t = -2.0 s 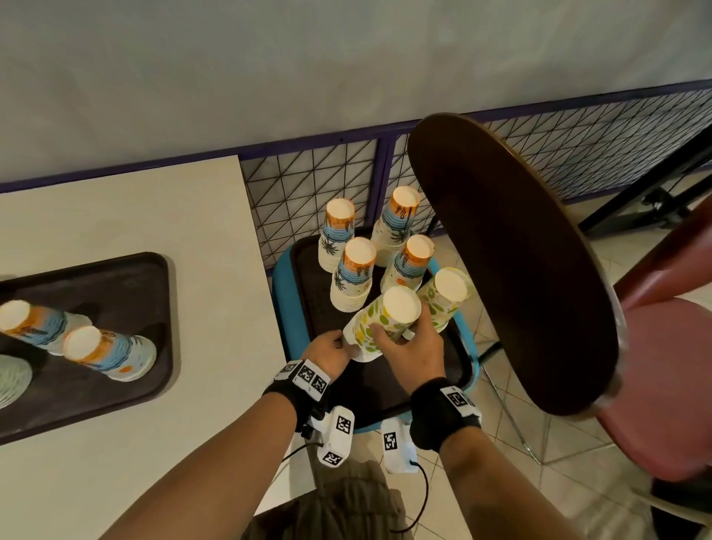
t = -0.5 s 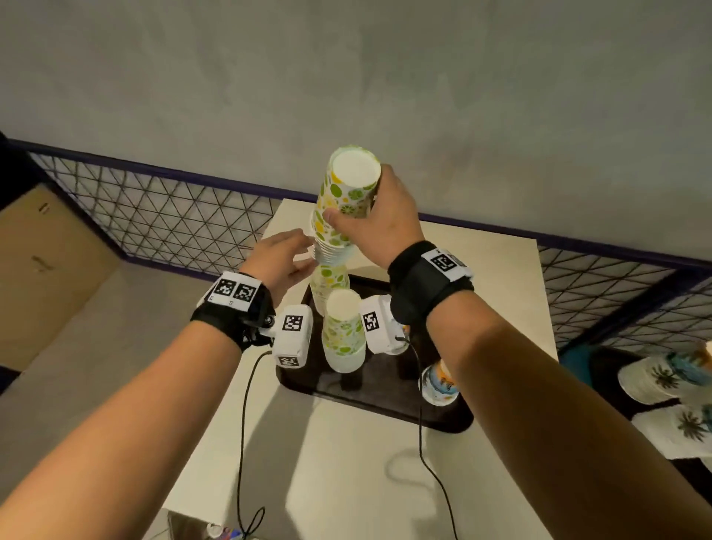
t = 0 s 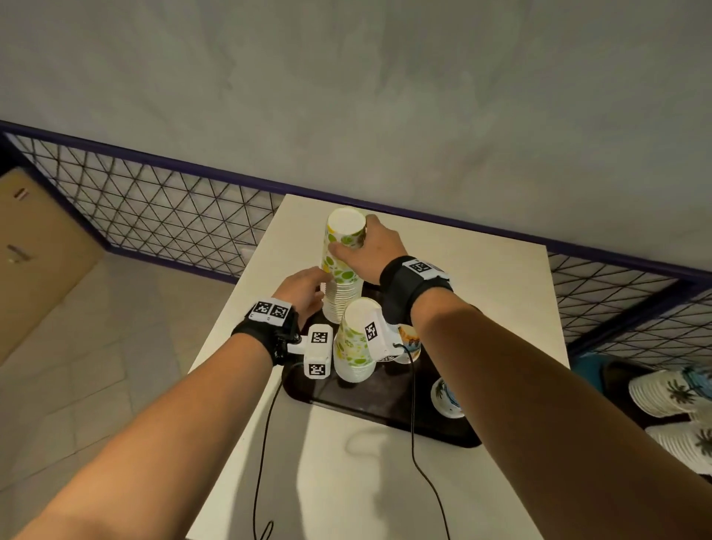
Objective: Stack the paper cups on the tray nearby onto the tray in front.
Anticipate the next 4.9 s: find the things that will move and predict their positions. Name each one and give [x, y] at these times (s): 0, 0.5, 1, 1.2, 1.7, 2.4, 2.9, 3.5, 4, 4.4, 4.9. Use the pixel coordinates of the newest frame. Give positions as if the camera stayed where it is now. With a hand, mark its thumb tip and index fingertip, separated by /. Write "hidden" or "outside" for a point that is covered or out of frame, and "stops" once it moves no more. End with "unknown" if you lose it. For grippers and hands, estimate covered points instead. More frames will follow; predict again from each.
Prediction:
stack of green citrus-print paper cups: outside outside outside outside outside [693, 515] outside [565, 292] [390, 244] [364, 293] [359, 299]
left hand: [330, 281]/[334, 279] [307, 304]/[295, 269] [603, 538]/[622, 503] outside outside/[688, 504] outside outside [595, 398]/[571, 355] [390, 333]/[372, 294] [375, 362]/[351, 321] [351, 370]/[330, 339]
right hand: [331, 244]/[356, 227] [425, 250]/[440, 223] outside outside outside outside outside [687, 341]/outside [399, 267]/[443, 205] [349, 313]/[383, 261] [357, 331]/[396, 264]

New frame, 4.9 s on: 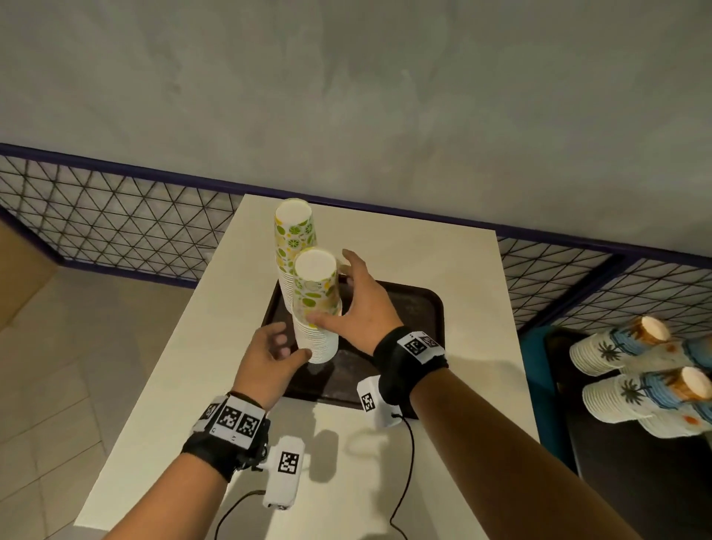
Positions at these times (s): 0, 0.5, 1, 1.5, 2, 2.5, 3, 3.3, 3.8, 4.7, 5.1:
stack of green citrus-print paper cups: [316, 289] [302, 291] stops
stack of orange and blue beach-print paper cups: [642, 395] [642, 395] [641, 393] [629, 417] [636, 405] [547, 295] [391, 280] [372, 298] [381, 312] stops
stack of orange and blue beach-print paper cups: [617, 346] [617, 346] [617, 346] [617, 346] [617, 346] [617, 346] [617, 346] [617, 346] [617, 346] [617, 349] [626, 380]
left hand: [307, 355]/[287, 328] [523, 389]/[504, 365] [631, 413]/[604, 393] [633, 427]/[576, 412] [612, 422]/[600, 413] [514, 327]/[481, 309] [395, 330]/[394, 305] [380, 340]/[377, 320] [374, 347]/[357, 332] [614, 394]/[608, 370] [611, 415]/[560, 385]
right hand: [308, 316]/[342, 251] [581, 367]/[593, 341] [669, 389]/[711, 365] [684, 414]/[706, 403] [689, 422]/[711, 397] [600, 313]/[618, 275] [403, 282]/[412, 246] [380, 299]/[387, 266] [383, 321]/[394, 279] [641, 333]/[656, 303] [665, 374]/[667, 348]

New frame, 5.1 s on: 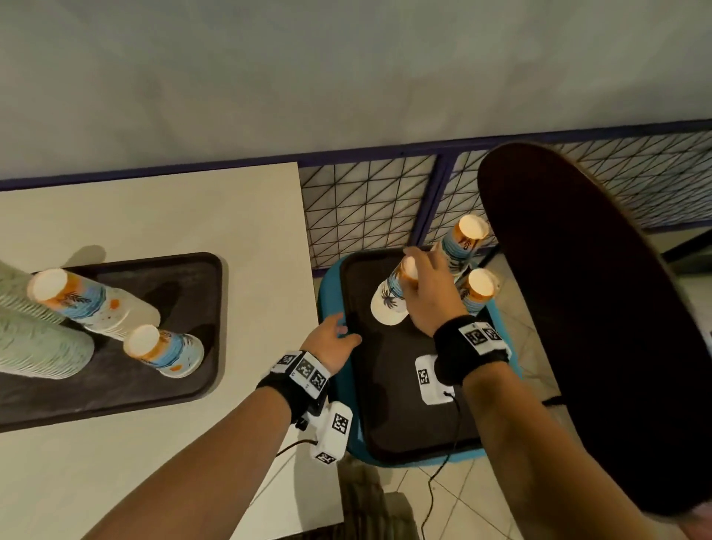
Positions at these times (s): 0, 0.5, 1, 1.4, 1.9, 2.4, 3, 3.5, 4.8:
stack of orange and blue beach-print paper cups: [395, 292] [398, 312] [353, 281] [179, 282] [124, 308] [142, 339] stops
stack of orange and blue beach-print paper cups: [477, 289] [477, 289] [477, 289] [477, 289] [477, 289] [477, 289] [477, 289] [461, 299] [351, 273]
left hand: [364, 335]/[342, 314] [386, 336]/[381, 333] [323, 312]/[325, 300] [149, 337]/[135, 309] [125, 358]/[116, 319] [150, 369]/[154, 344] [199, 404]/[205, 390] [384, 351]/[378, 337] [305, 307]/[304, 297]
right hand: [404, 278]/[407, 250] [406, 311]/[432, 275] [340, 297]/[370, 251] [144, 307]/[170, 246] [79, 332]/[110, 273] [120, 363]/[133, 310] [289, 328]/[308, 290] [462, 295]/[505, 262] [328, 295]/[363, 244]

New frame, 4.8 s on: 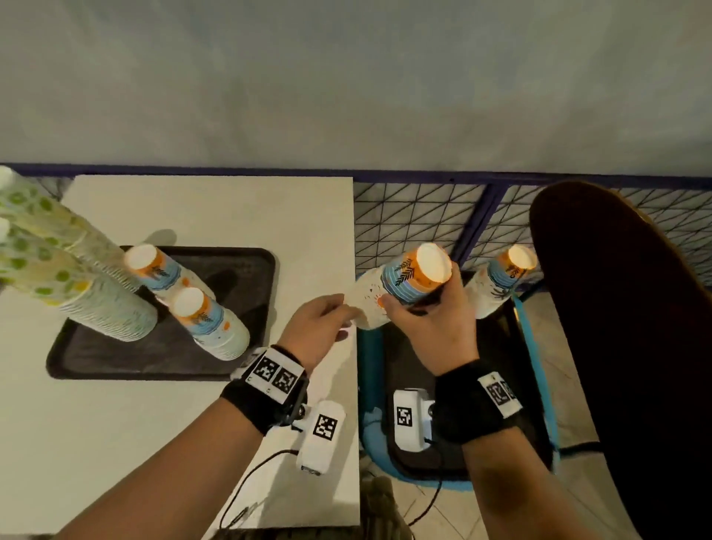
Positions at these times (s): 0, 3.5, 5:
stack of orange and blue beach-print paper cups: [398, 285] [143, 252] [143, 252]
stack of orange and blue beach-print paper cups: [498, 279] hidden [266, 250]

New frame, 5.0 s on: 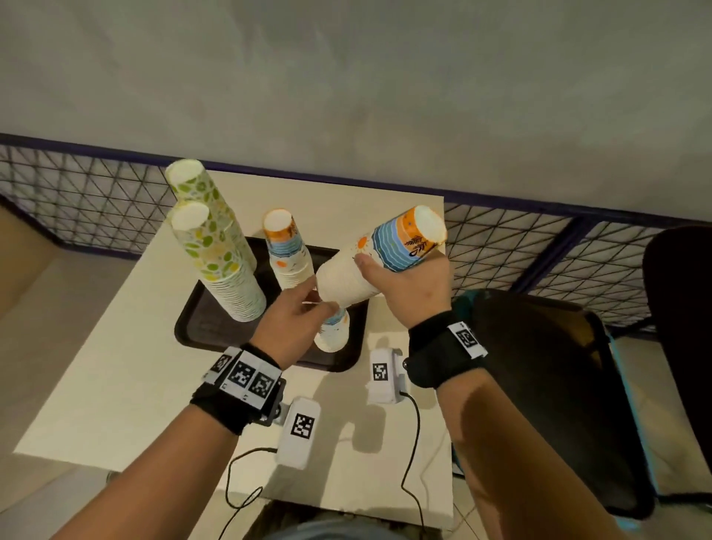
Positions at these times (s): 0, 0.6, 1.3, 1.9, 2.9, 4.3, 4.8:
stack of green citrus-print paper cups: [196, 190] [196, 190] [196, 190] [196, 190] [196, 190] [196, 197] [178, 232]
stack of green citrus-print paper cups: [205, 242] [205, 242] [205, 242] [205, 242] [205, 242] [209, 246] [220, 243]
stack of orange and blue beach-print paper cups: [294, 276] [294, 276] [290, 279] [292, 279] [282, 290] [247, 288] [247, 288]
stack of orange and blue beach-print paper cups: [332, 326] [332, 326] [332, 326] [327, 309] [332, 299] hidden hidden
stack of orange and blue beach-print paper cups: [286, 244] [286, 244] [290, 244] [296, 247] [288, 259] [261, 227] hidden
stack of orange and blue beach-print paper cups: [379, 256] [328, 280] [311, 273] [316, 266] [322, 251] [303, 237] [303, 237]
short stack of green citrus-print paper cups: [240, 251] hidden hidden hidden hidden [171, 243] [158, 276]
left hand: [340, 305]/[344, 277] [308, 323]/[308, 306] [286, 245]/[291, 202] [279, 250]/[295, 220] [276, 261]/[295, 229] [193, 202]/[199, 159] [169, 229]/[179, 187]
right hand: [360, 258]/[382, 243] [305, 298]/[338, 263] [309, 278]/[339, 214] [311, 279]/[325, 230] [319, 262]/[332, 215] [190, 244]/[176, 199] [198, 238]/[191, 198]

